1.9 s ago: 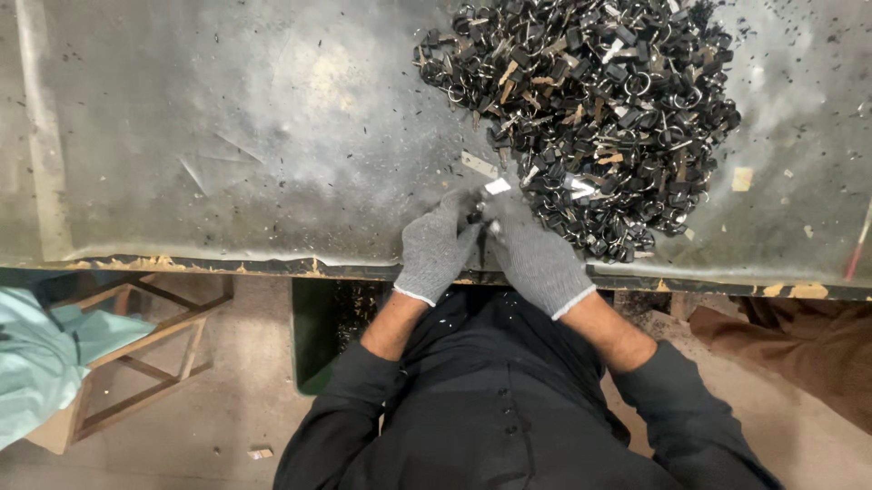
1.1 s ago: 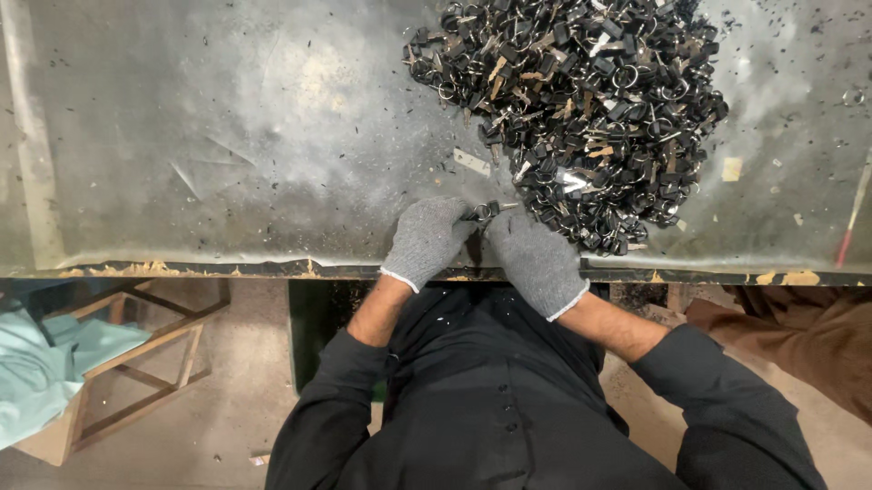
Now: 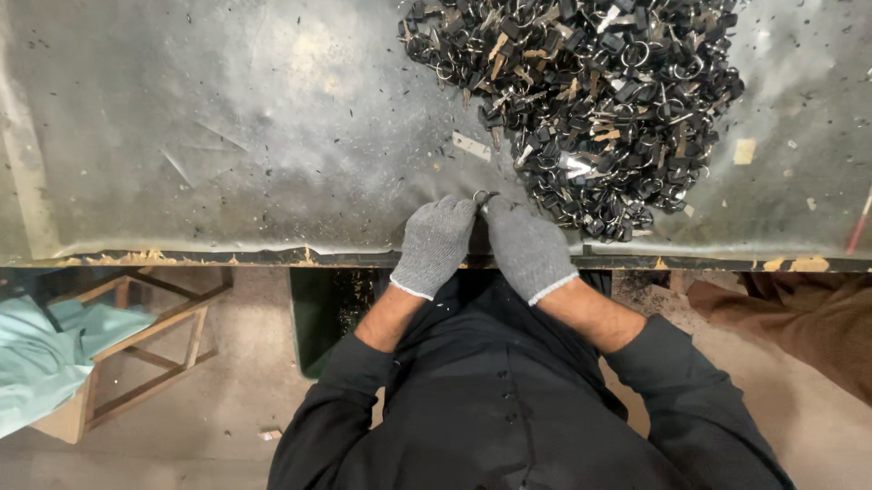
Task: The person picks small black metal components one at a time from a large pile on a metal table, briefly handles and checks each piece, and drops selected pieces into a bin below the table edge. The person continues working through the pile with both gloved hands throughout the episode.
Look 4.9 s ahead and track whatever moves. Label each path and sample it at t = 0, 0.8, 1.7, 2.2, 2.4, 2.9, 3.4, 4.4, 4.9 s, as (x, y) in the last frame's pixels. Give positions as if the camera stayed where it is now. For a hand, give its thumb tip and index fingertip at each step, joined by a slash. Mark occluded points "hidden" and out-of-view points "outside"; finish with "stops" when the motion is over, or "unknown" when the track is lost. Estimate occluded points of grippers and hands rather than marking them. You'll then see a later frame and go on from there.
black-headed keys on a ring: (481, 200) (476, 194) (482, 206) (488, 204) (486, 217) (483, 198) (490, 200) hidden hidden
black-headed keys on a ring: (490, 118) (490, 118) (490, 118) (490, 118) (490, 118) (490, 118) (490, 118) (478, 162) (486, 181)
small metal blade tool: hidden hidden (485, 223) (501, 202) (499, 227) (505, 200) (489, 217) (486, 225) (498, 207)
left hand: (467, 217)/(470, 206) (462, 213)/(464, 189) (468, 227)/(465, 222) (471, 224)/(466, 223) (475, 227)/(466, 220) (472, 224)/(463, 223) (470, 226)/(465, 223) (479, 179)/(484, 166) (469, 211)/(471, 187)
right hand: (502, 218)/(499, 204) (497, 227)/(500, 194) (498, 229)/(506, 222) (487, 225)/(493, 213) (496, 243)/(509, 219) (482, 217)/(508, 178) (493, 229)/(510, 206) (493, 243)/(498, 218) (492, 224)/(507, 165)

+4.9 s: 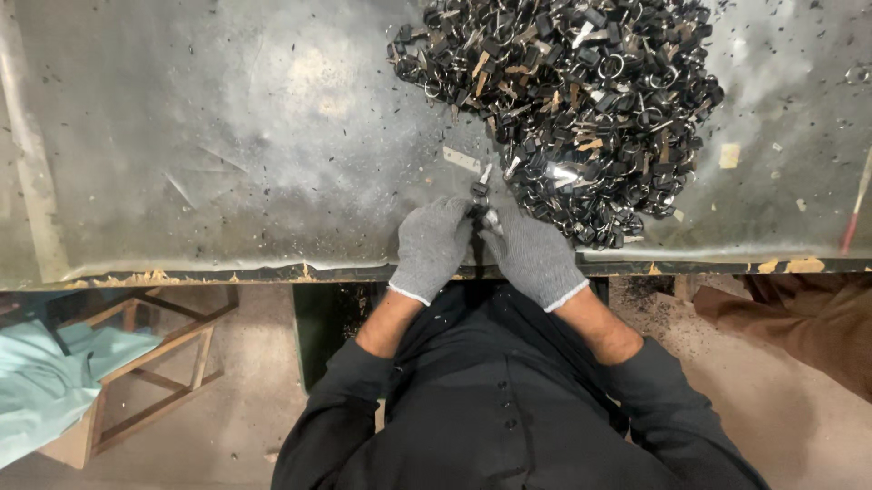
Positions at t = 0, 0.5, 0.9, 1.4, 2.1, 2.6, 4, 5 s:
left hand: (465, 224)/(465, 201) (470, 222)/(475, 206) (468, 221)/(471, 204) (471, 228)/(476, 214) (461, 221)/(470, 191) (465, 229)/(463, 224) (472, 223)/(470, 209) (468, 225)/(469, 211)
right hand: (487, 236)/(499, 178) (502, 227)/(504, 195) (500, 221)/(507, 212) (500, 226)/(503, 197) (490, 226)/(502, 214) (496, 237)/(509, 199) (489, 232)/(500, 180) (493, 230)/(501, 207)

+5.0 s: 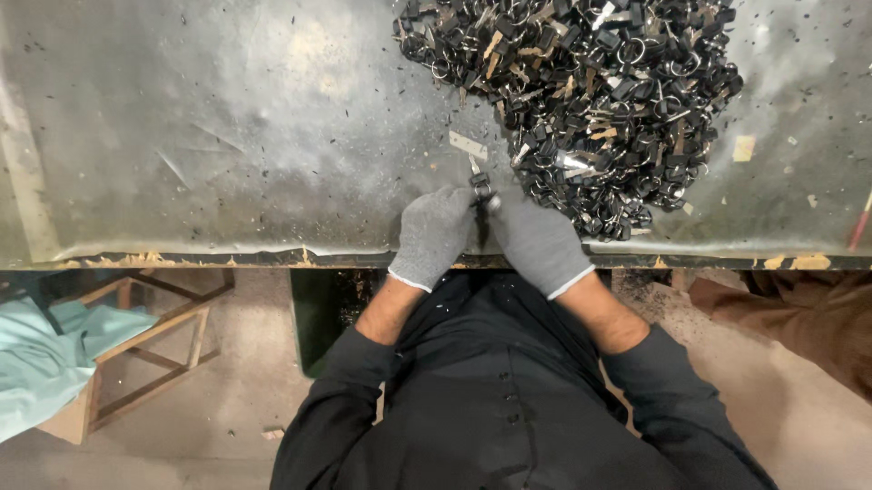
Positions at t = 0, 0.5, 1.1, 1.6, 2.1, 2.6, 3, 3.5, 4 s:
black-headed keys on a ring: (525, 163) (525, 163) (525, 163) (525, 163) (525, 163) (525, 163) (523, 162) (485, 199) (487, 190)
small metal blade tool: (493, 203) (491, 202) (502, 188) (486, 215) (498, 206) (502, 227) (502, 223) (493, 210) hidden
left hand: (471, 211)/(472, 197) (468, 209)/(471, 186) (466, 213)/(463, 191) (462, 211)/(469, 195) (464, 216)/(468, 197) (412, 223)/(415, 223) (514, 188)/(520, 170) (470, 214)/(474, 197) (471, 206)/(478, 192)
right hand: (496, 217)/(504, 194) (498, 216)/(513, 176) (489, 206)/(507, 185) (505, 226)/(507, 217) (492, 221)/(509, 196) (501, 241)/(514, 211) (508, 234)/(518, 205) (490, 225)/(507, 201) (502, 207)/(505, 200)

